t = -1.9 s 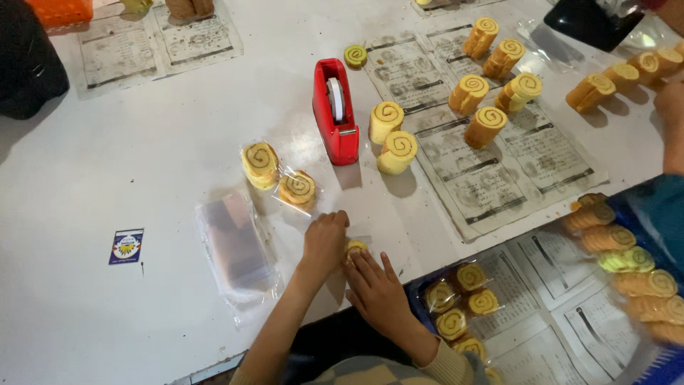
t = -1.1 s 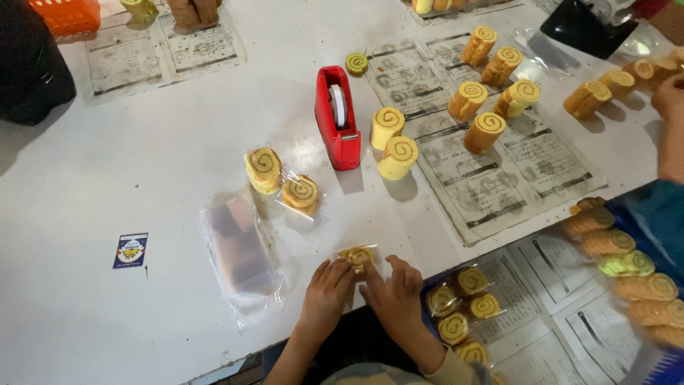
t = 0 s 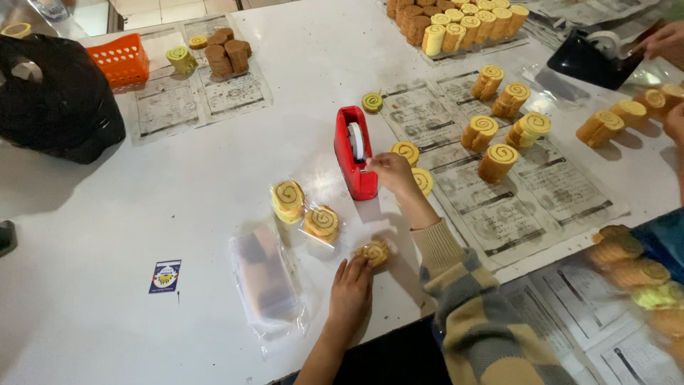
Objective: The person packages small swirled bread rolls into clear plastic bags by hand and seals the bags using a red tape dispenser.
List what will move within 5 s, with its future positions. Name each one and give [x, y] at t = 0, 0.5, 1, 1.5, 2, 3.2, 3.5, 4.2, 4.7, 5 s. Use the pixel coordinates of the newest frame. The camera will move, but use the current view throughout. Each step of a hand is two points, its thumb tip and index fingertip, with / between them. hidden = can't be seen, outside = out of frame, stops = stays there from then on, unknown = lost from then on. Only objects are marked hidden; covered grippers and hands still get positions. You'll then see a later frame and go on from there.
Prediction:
bagged swirl roll slice: [373, 253] [372, 254] [372, 252] [373, 253] [374, 252] [366, 250] [317, 222] [331, 216] [315, 182] [311, 181]
stack of bagged brown roll slices: [322, 225] [322, 225] [322, 225] [322, 225] [322, 225] [322, 225] [316, 231] [334, 226] [317, 193] [313, 191]
piece of clear tape: [363, 163] [368, 178] [371, 199] [382, 256] [377, 263] hidden hidden hidden hidden hidden
left hand: [365, 282]/[371, 263] [366, 281]/[370, 265] [365, 283]/[371, 264] [369, 280]/[372, 267] [370, 281]/[372, 266] [336, 263]/[330, 243] [292, 253]/[300, 245] [307, 214]/[319, 214] [283, 310]/[271, 280] [278, 310]/[276, 298]
right hand: [366, 158]/[368, 165] [366, 181]/[369, 178] [367, 196]/[371, 206] [381, 260]/[383, 254] [381, 263]/[386, 274] [368, 261]/[374, 255] [313, 240]/[322, 224] [309, 221]/[322, 211] [311, 187]/[314, 190] [304, 184]/[326, 181]

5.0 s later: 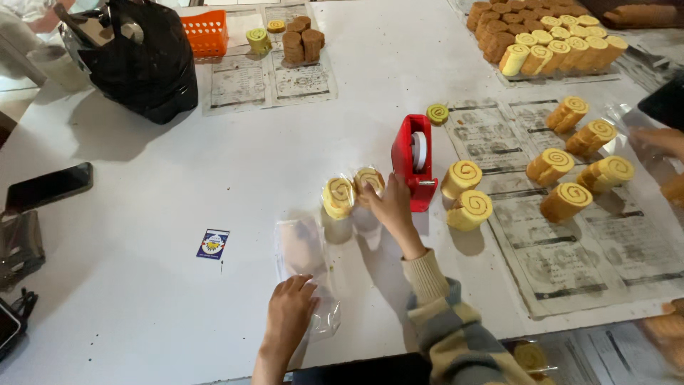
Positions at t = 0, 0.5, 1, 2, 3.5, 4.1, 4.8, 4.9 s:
clear plastic bag: hidden [338, 256] [399, 262] [407, 284] [399, 271] [423, 265] [416, 283] [421, 269]
left hand: [313, 300]/[314, 288] [341, 290]/[335, 275] [401, 302]/[407, 297] [413, 300]/[394, 303] [396, 297]/[388, 285] [392, 284]/[394, 273] [395, 294]/[403, 269] [398, 285]/[399, 263]
right hand: [365, 182]/[385, 183] [350, 261]/[345, 258] [419, 265]/[420, 267] [407, 283]/[396, 281] [407, 294]/[410, 274] [406, 283]/[411, 280] [413, 287]/[407, 286] [414, 284]/[410, 280]

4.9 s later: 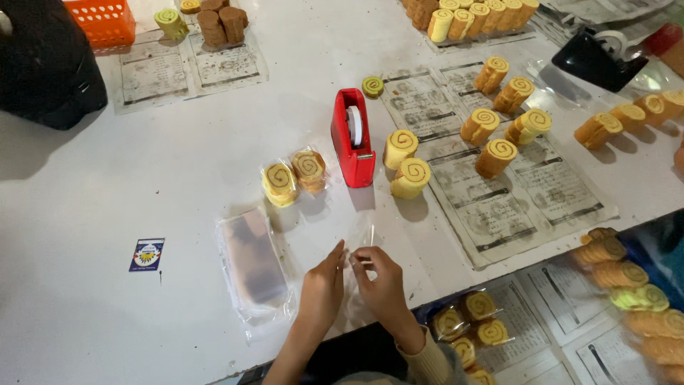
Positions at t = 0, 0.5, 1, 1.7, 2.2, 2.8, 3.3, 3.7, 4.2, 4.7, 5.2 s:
clear plastic bag: [360, 244] [353, 255] [344, 253] [354, 249] [352, 246] [355, 242] [351, 249] [358, 240] [358, 233] [353, 249] [349, 254]
left hand: [342, 264]/[341, 242] [332, 267]/[335, 269] [339, 253]/[329, 249] [348, 278]/[349, 272] [338, 279]/[341, 268] [343, 277]/[342, 275] [337, 270]/[334, 274] [348, 268]/[348, 261] [331, 270]/[332, 239] [338, 264]/[340, 269] [321, 259]/[328, 238]
right hand: [353, 260]/[350, 257] [349, 258]/[346, 269] [352, 262]/[356, 271] [356, 272]/[356, 273] [350, 274]/[348, 266] [352, 274]/[353, 260] [362, 262]/[361, 260] [360, 267]/[356, 255] [366, 258]/[367, 250] [353, 260]/[352, 257] [367, 262]/[362, 256]

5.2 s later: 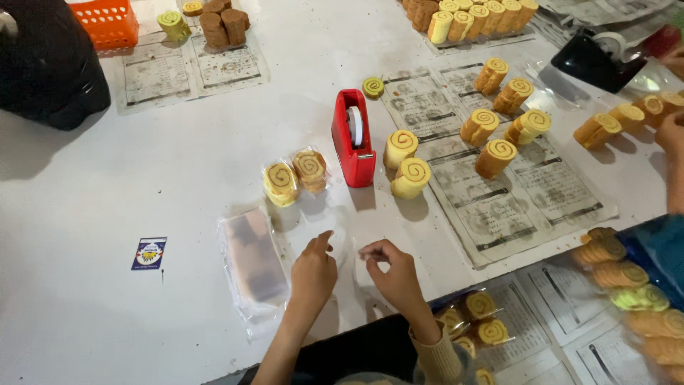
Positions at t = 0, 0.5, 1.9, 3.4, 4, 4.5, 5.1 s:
clear plastic bag: [351, 251] [356, 267] [359, 278] [355, 290] [345, 304] [346, 247] [355, 214]
left hand: [323, 257]/[330, 236] [335, 238]/[343, 223] [350, 247]/[357, 245] [355, 261]/[355, 260] [351, 261]/[343, 274] [347, 257]/[346, 244] [346, 254]/[323, 235]
right hand: [368, 259]/[363, 253] [354, 265]/[360, 259] [362, 242]/[355, 247] [360, 252]/[361, 262] [358, 261]/[365, 273] [361, 257]/[362, 251] [356, 242]/[356, 247]

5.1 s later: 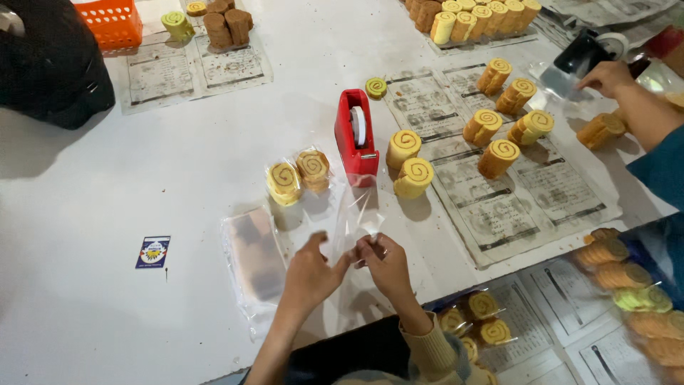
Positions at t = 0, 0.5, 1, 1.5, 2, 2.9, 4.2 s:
clear plastic bag: [358, 214] [351, 202] [360, 210] [358, 224] [365, 227] [396, 256] [340, 269]
clear plastic bag: hidden hidden hidden [326, 231] [313, 235] [267, 266] [257, 256]
left hand: [349, 254]/[326, 235] [325, 242]/[337, 254] [339, 251]/[332, 260] [340, 265]/[339, 260] [316, 249]/[331, 259] [246, 245]/[251, 259] [231, 267]/[229, 252]
right hand: [359, 241]/[359, 247] [351, 248]/[346, 250] [346, 254]/[343, 266] [359, 259]/[357, 273] [375, 258]/[374, 277] [427, 250]/[441, 261] [330, 253]/[330, 259]

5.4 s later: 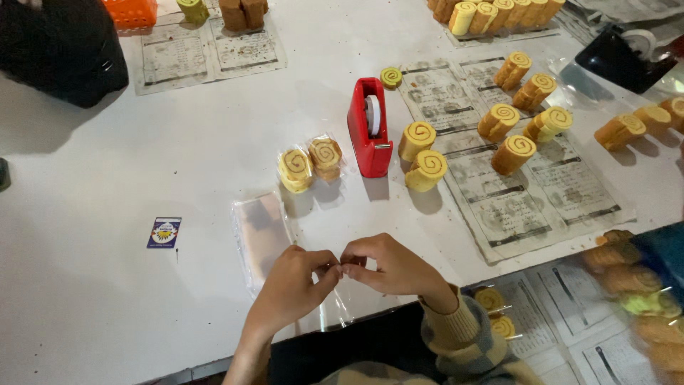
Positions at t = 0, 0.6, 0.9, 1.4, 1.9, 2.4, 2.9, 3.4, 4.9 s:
clear plastic bag: [329, 297] [346, 295] [350, 298] [348, 291] [362, 291] [344, 302] [331, 317] [343, 329] [336, 299]
left hand: [337, 268]/[336, 283] [342, 258]/[342, 276] [349, 257]/[348, 277] [347, 264]/[345, 272] [345, 258]/[347, 258] [335, 275]/[333, 285] [324, 278]/[310, 297] [333, 281]/[334, 301] [331, 277]/[340, 258]
right hand: [345, 270]/[343, 273] [352, 260]/[353, 270] [360, 261]/[358, 270] [357, 262]/[362, 271] [355, 252]/[358, 268] [341, 270]/[345, 274] [327, 286]/[357, 284] [347, 282]/[353, 296] [343, 272]/[341, 272]

